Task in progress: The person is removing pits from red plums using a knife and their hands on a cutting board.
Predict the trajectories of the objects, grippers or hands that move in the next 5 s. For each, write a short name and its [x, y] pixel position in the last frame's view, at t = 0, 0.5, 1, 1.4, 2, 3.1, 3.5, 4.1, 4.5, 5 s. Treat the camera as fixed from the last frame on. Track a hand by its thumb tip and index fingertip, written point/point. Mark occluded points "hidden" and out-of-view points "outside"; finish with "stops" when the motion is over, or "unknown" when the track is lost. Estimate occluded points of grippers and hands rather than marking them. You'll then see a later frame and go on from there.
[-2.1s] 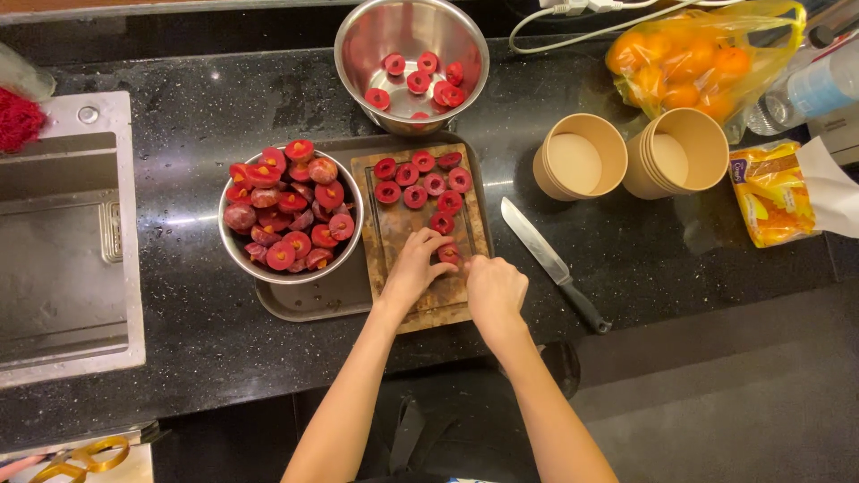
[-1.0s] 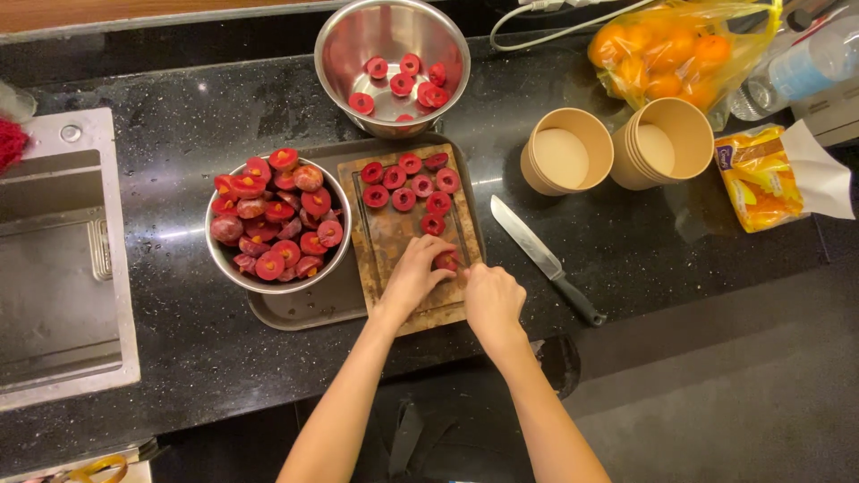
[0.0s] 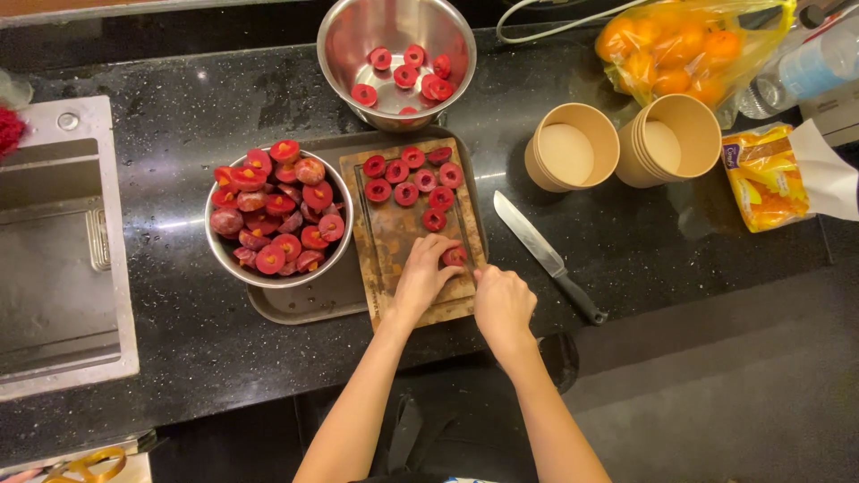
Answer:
red plum half: [454, 256] [453, 252] [452, 254] [450, 255] [440, 254] [484, 285] [558, 311] [716, 400] [720, 435] [744, 446]
left hand: [460, 272]/[455, 242] [462, 268]/[449, 244] [458, 269]/[448, 242] [460, 268]/[443, 247] [446, 267]/[437, 239] [467, 297]/[483, 275] [545, 327]/[561, 308] [698, 403]/[713, 392] [706, 422]/[706, 412] [609, 394]/[597, 391]
right hand: [477, 271]/[487, 283] [474, 267]/[483, 281] [473, 265]/[482, 278] [477, 264]/[482, 274] [493, 261]/[500, 271] [493, 284]/[477, 255] [563, 319]/[551, 285] [707, 410]/[728, 379] [717, 440]/[765, 436] [732, 458]/[765, 441]

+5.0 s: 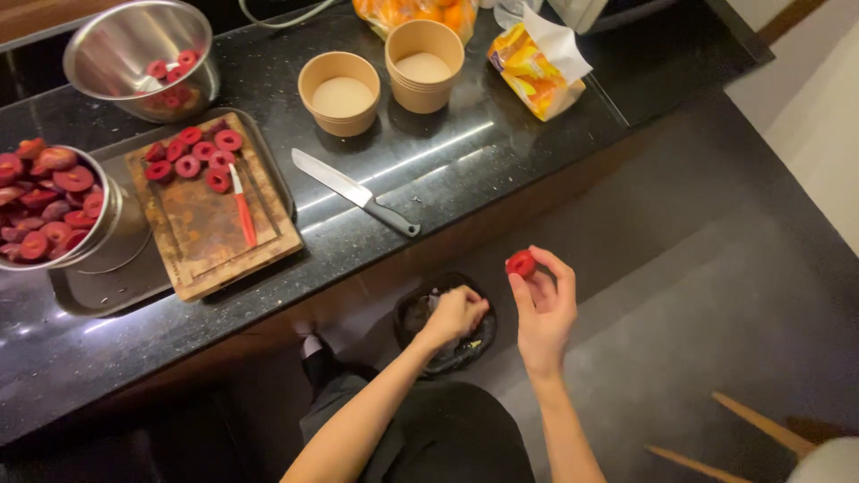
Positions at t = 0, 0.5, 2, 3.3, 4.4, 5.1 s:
large black-handled knife: [354, 193] [354, 193] [441, 250] [453, 296] [490, 284] [593, 243]
red plum half: [521, 264] [362, 261] [467, 254] [483, 287] [518, 282] [574, 268]
left hand: [484, 299]/[478, 303] [357, 262]/[368, 250] [456, 263]/[461, 247] [470, 297]/[491, 272] [495, 324]/[504, 269] [506, 296]/[505, 285]
right hand: [514, 278]/[535, 253] [382, 258]/[382, 238] [477, 300]/[488, 257] [525, 350]/[503, 292] [550, 347]/[542, 284] [607, 320]/[605, 272]

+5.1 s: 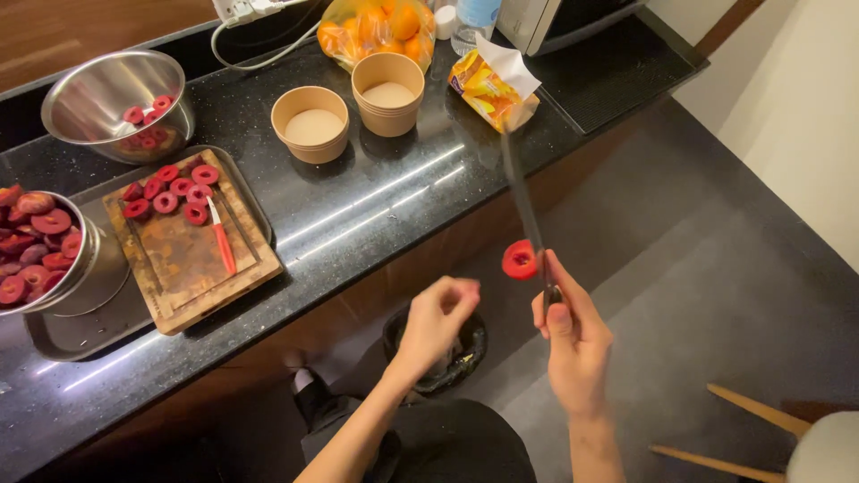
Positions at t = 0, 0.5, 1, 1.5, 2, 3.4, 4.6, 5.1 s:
large black-handled knife: [533, 235] [443, 284] [437, 282] [434, 273] [412, 292] [409, 292] [413, 303] [427, 292]
red plum half: [521, 260] [475, 273] [472, 274] [471, 271] [460, 279] [459, 273] [466, 281] [470, 281]
left hand: [473, 298]/[472, 288] [468, 299]/[473, 253] [450, 297]/[463, 260] [460, 305]/[476, 261] [447, 303]/[454, 260] [448, 324]/[454, 259] [456, 339]/[457, 267] [446, 323]/[459, 281]
right hand: [553, 303]/[549, 260] [500, 329]/[499, 277] [498, 332]/[498, 273] [495, 327]/[496, 275] [486, 336]/[485, 278] [486, 336]/[485, 275] [491, 343]/[491, 279] [507, 336]/[489, 287]

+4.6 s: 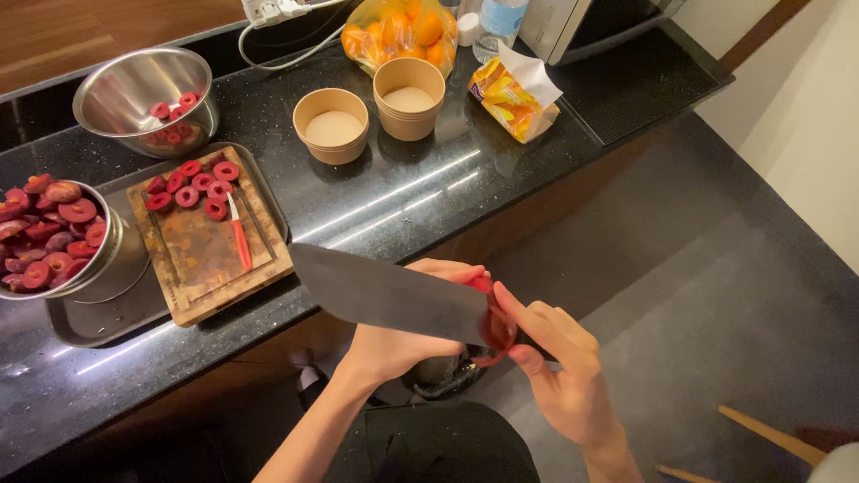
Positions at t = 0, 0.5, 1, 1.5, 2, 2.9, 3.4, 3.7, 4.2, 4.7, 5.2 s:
large black-handled knife: [427, 307] [440, 296] [423, 315] [421, 309] [432, 286] [429, 296] [436, 294] [423, 317] [427, 302] [440, 282] [436, 304]
left hand: [467, 344]/[470, 273] [458, 328]/[473, 287] [463, 296]/[480, 257] [474, 325]/[477, 253] [464, 329]/[482, 269] [468, 327]/[478, 283] [474, 325]/[487, 278] [466, 304]/[479, 276] [471, 322]/[475, 270] [480, 320]/[486, 285] [482, 317]/[480, 271]

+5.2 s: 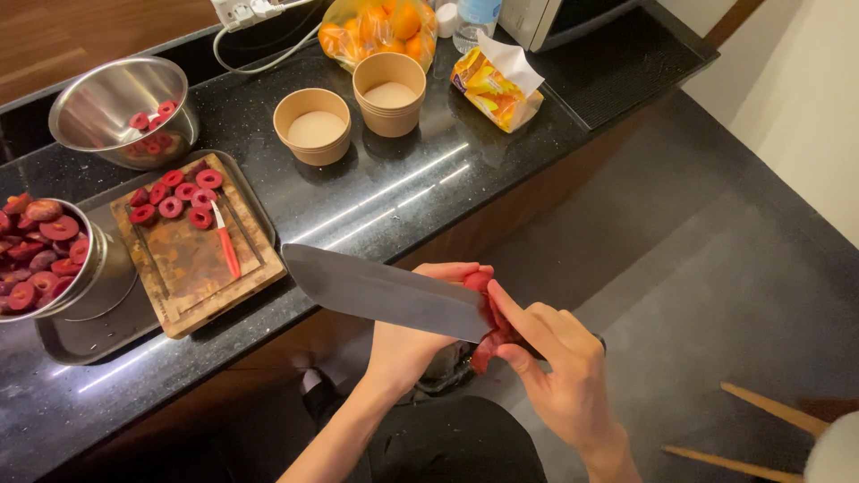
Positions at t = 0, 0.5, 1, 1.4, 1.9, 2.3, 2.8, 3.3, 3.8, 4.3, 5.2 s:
large black-handled knife: [424, 303] [426, 295] [436, 290] [436, 297] [444, 275] [448, 268] [515, 267] [511, 227] [373, 185] [347, 166] [392, 204]
red plum half: [479, 283] [481, 282] [489, 276] [483, 276] [483, 274] [491, 282] [399, 261] [173, 191] [159, 151] [148, 122] [148, 122]
red plum half: [142, 213] [142, 213] [142, 213] [142, 213] [142, 213] [142, 213] [142, 213] [142, 213] [142, 213] [171, 208] [251, 191]
left hand: [471, 313]/[469, 267] [473, 317]/[472, 267] [476, 313]/[482, 269] [476, 294]/[481, 253] [476, 306]/[480, 266] [479, 309]/[485, 279] [381, 262]/[401, 240] [193, 183]/[169, 171] [194, 167]/[183, 157] [180, 218]/[139, 198] [284, 213]/[257, 185]
right hand: [491, 346]/[498, 286] [497, 341]/[503, 287] [512, 341]/[509, 281] [505, 345]/[513, 278] [509, 332]/[505, 281] [508, 325]/[503, 275] [522, 327]/[514, 292] [488, 273]/[514, 242] [358, 227]/[387, 200] [329, 212]/[360, 185] [404, 251]/[403, 222]

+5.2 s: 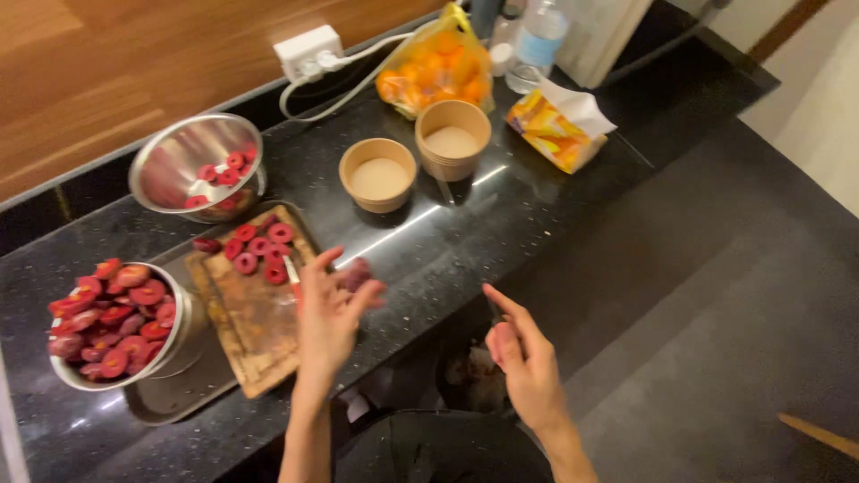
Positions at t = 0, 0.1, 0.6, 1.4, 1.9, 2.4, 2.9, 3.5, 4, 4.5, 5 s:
large black-handled knife: [481, 275] [472, 277] [538, 368] [557, 387] [541, 393] [544, 380] [545, 404] [544, 407] [560, 359] [556, 332] [555, 311]
red plum half: [353, 275] [429, 289] [578, 359] [603, 384] [612, 394] [632, 393] [616, 399] [618, 399] [631, 383] [639, 360] [598, 349]
left hand: [371, 283]/[343, 254] [443, 301]/[420, 255] [564, 384]/[541, 328] [574, 410]/[561, 346] [572, 419]/[573, 360] [596, 430]/[587, 347] [583, 427]/[581, 359] [578, 420]/[580, 357] [587, 403]/[588, 348] [585, 382]/[596, 327] [565, 358]/[590, 313]
right hand: [497, 327]/[489, 292] [505, 345]/[501, 303] [619, 433]/[596, 363] [636, 458]/[616, 379] [631, 459]/[612, 379] [624, 449]/[627, 380] [637, 466]/[616, 384] [643, 470]/[621, 387] [634, 428]/[622, 362] [628, 397]/[615, 335] [622, 380]/[599, 322]

